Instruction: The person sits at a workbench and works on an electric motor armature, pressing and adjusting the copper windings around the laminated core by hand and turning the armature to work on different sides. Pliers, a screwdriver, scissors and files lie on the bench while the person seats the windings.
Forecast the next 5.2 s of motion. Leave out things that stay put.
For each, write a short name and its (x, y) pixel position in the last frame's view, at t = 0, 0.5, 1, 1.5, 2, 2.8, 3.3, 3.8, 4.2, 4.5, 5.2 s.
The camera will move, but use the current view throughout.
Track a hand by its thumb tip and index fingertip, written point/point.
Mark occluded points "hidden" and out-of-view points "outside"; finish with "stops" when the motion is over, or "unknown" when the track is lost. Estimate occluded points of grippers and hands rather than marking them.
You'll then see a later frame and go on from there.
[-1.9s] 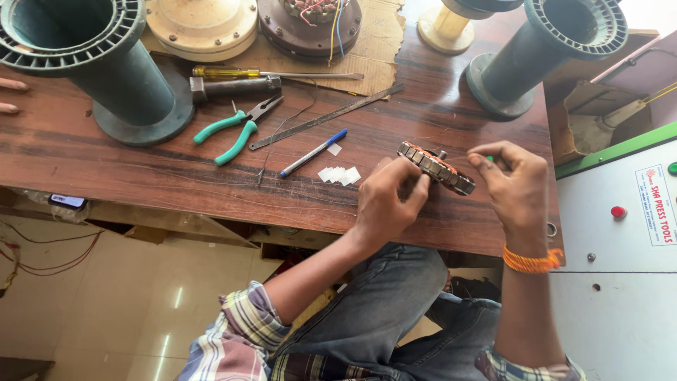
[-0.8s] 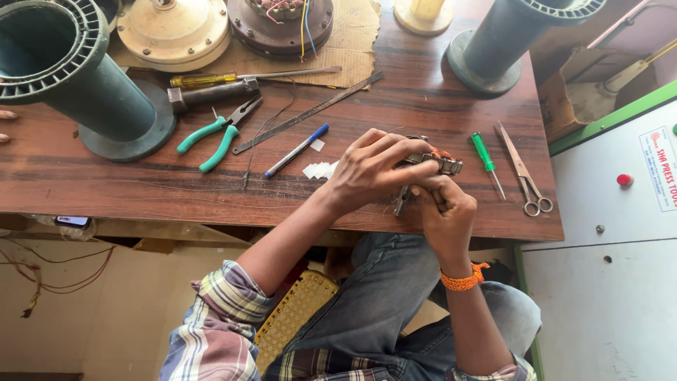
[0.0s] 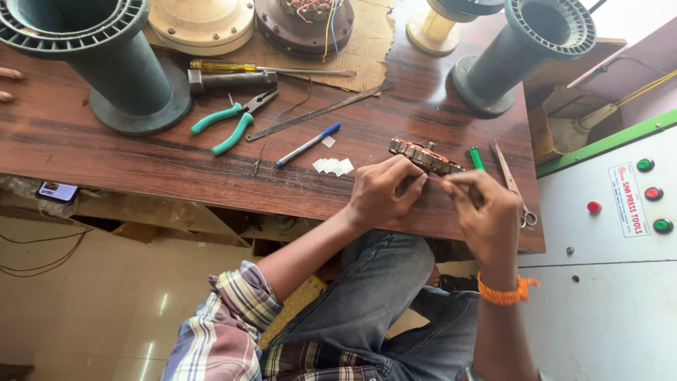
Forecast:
left hand: (425, 179)/(417, 176) (422, 168)/(419, 172) (418, 182)/(427, 166) (412, 189)/(429, 179) (413, 174)/(405, 170) (429, 183)/(450, 153) (424, 181)/(439, 160) (416, 183)/(423, 175) (411, 174)/(403, 172) (409, 170)/(411, 160) (411, 171)/(408, 166)
right hand: (448, 182)/(452, 177) (450, 144)/(449, 143) (438, 184)/(441, 183) (422, 195)/(423, 195) (440, 151)/(441, 147) (456, 172)/(458, 168) (428, 188)/(431, 185) (436, 198)/(433, 192) (441, 164)/(447, 160) (422, 140)/(423, 135) (435, 145)/(433, 146)

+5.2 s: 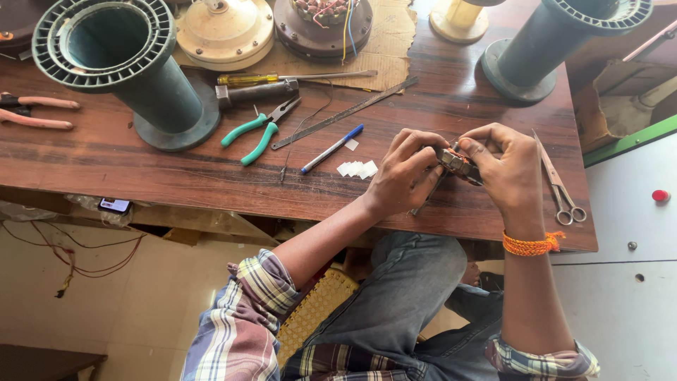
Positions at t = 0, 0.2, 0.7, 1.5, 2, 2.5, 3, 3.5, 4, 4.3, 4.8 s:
left hand: (439, 170)/(435, 165) (436, 168)/(433, 163) (434, 168)/(431, 163) (438, 172)/(444, 139) (446, 178)/(448, 129) (448, 176)/(447, 129) (444, 175)/(456, 144) (443, 175)/(469, 135) (436, 181)/(455, 154) stops
right hand: (465, 141)/(463, 141) (464, 142)/(463, 143) (469, 141)/(471, 140) (463, 131)/(466, 128) (459, 123)/(462, 121) (482, 180)/(487, 175) (445, 193)/(449, 189) (437, 198)/(441, 197) (436, 198)/(440, 198) (435, 201)/(437, 200) (433, 203)/(436, 200)

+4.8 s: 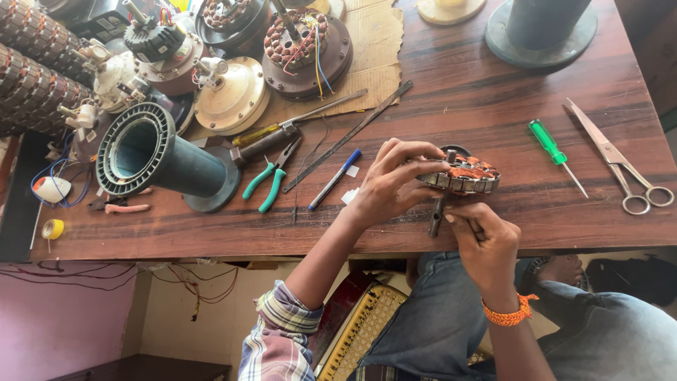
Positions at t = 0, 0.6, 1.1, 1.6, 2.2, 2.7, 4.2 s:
copper-wound motor armature: (458, 176) (470, 171) (460, 167) (456, 168) (443, 164) (467, 174) (435, 167)
left hand: (439, 195)/(444, 163) (453, 189)/(456, 164) (450, 197)/(463, 192) (453, 203)/(459, 199) (450, 181)/(448, 183) (469, 189)/(465, 147) (443, 186)/(435, 189)
right hand: (452, 213)/(454, 210) (461, 211)/(463, 211) (474, 216)/(478, 213) (485, 223)/(482, 214) (458, 152)/(463, 149) (502, 155)/(509, 150) (445, 160)/(447, 153)

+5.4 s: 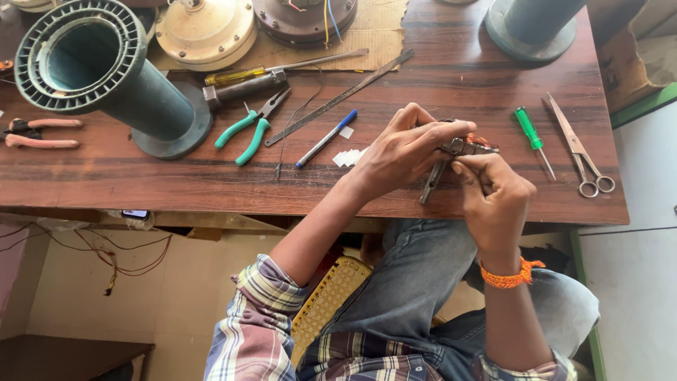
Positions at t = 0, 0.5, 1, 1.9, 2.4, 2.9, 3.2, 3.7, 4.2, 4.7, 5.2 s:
left hand: (445, 158)/(470, 118) (458, 161)/(478, 125) (450, 180)/(460, 169) (451, 152)/(450, 159) (455, 159)/(445, 149) (465, 167)/(477, 123) (463, 165)/(481, 123) (446, 170)/(477, 153) (456, 170)/(450, 167) (453, 152)/(450, 160) (454, 155)/(452, 158)
right hand: (459, 162)/(464, 158) (465, 165)/(468, 166) (475, 188)/(477, 182) (477, 117)/(478, 113) (517, 141)/(522, 135) (491, 186)/(491, 181) (480, 188)/(479, 183) (457, 185)/(454, 179) (478, 188)/(483, 184) (469, 119)/(469, 118) (494, 118)/(496, 114)

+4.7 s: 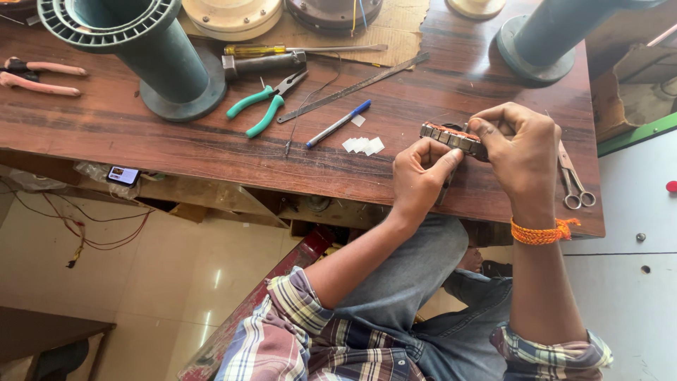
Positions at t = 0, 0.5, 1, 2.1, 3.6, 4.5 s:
copper-wound motor armature: (456, 141) (463, 143) (463, 142) (475, 147) (457, 143) (474, 151)
left hand: (457, 152)/(453, 160) (458, 155)/(456, 157) (456, 155)/(453, 159) (459, 164)/(480, 127) (457, 158)/(453, 161) (468, 167)/(483, 110)
right hand: (477, 122)/(476, 121) (500, 123)/(502, 120) (498, 120)/(502, 117) (477, 184)/(478, 179) (479, 124)/(478, 121) (501, 146)/(507, 142)

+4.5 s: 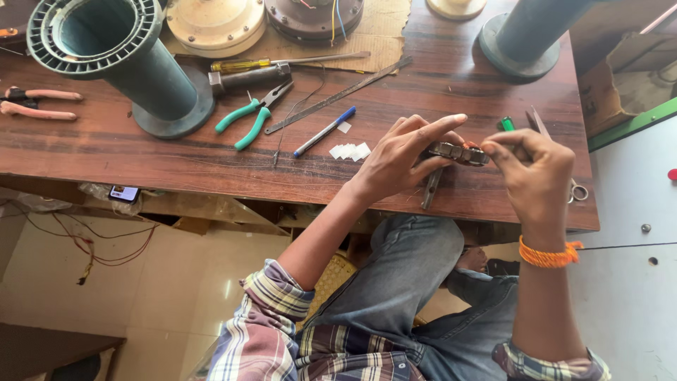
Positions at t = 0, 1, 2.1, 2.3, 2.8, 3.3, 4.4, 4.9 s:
copper-wound motor armature: (456, 151) (454, 153) (454, 152) (450, 148) (440, 144) (442, 146) (442, 147) (455, 152)
left hand: (453, 167)/(461, 110) (445, 166)/(458, 138) (434, 170)/(459, 152) (432, 179)/(450, 168) (441, 170)/(436, 169) (441, 160)/(441, 162) (437, 162)/(434, 166) (457, 164)/(455, 124)
right hand: (485, 144)/(490, 140) (493, 142)/(498, 139) (438, 185)/(442, 184) (440, 188)/(445, 189) (465, 164)/(470, 158) (468, 128)/(471, 130) (478, 128)/(481, 131) (484, 163)/(489, 163)

